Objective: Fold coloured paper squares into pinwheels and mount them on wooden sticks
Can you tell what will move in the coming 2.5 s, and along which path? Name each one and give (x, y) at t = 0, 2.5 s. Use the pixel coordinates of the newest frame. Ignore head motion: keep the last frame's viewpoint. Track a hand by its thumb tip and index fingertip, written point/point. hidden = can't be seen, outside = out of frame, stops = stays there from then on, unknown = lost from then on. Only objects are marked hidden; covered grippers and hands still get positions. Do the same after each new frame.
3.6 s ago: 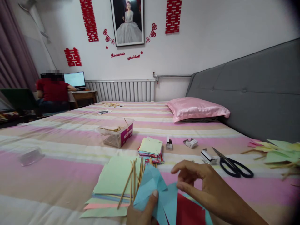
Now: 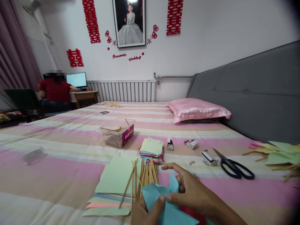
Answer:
light blue paper square (pinwheel): (165, 201) (157, 196)
left hand: (162, 192)/(163, 199) (156, 193)/(153, 195)
right hand: (170, 199)/(162, 169) (170, 171)/(166, 160)

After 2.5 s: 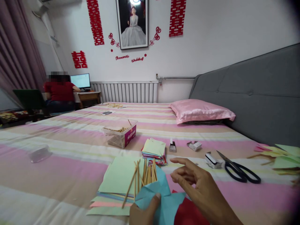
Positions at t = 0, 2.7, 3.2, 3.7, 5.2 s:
light blue paper square (pinwheel): (160, 197) (163, 195) (175, 205) (169, 202) (152, 188)
left hand: (159, 194)/(156, 196) (160, 191)/(162, 196) unknown
right hand: (174, 172)/(170, 161) (168, 190)/(167, 169) (184, 212)/(169, 183) (177, 202)/(167, 170) (159, 192)/(160, 198)

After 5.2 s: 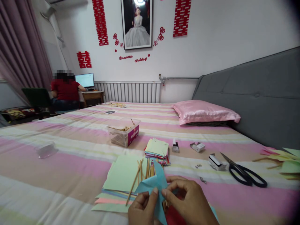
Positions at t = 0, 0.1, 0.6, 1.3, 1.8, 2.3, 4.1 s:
left hand: (160, 189)/(158, 194) (161, 189)/(158, 194) (164, 188)/(160, 193) (156, 188)/(155, 188) (162, 188)/(159, 193) (162, 189)/(159, 194) unknown
right hand: (163, 190)/(164, 197) (163, 189)/(164, 196) (164, 186)/(164, 195) (196, 165)/(194, 164) (195, 167)/(195, 166) (198, 170)/(200, 171) (183, 173)/(180, 177)

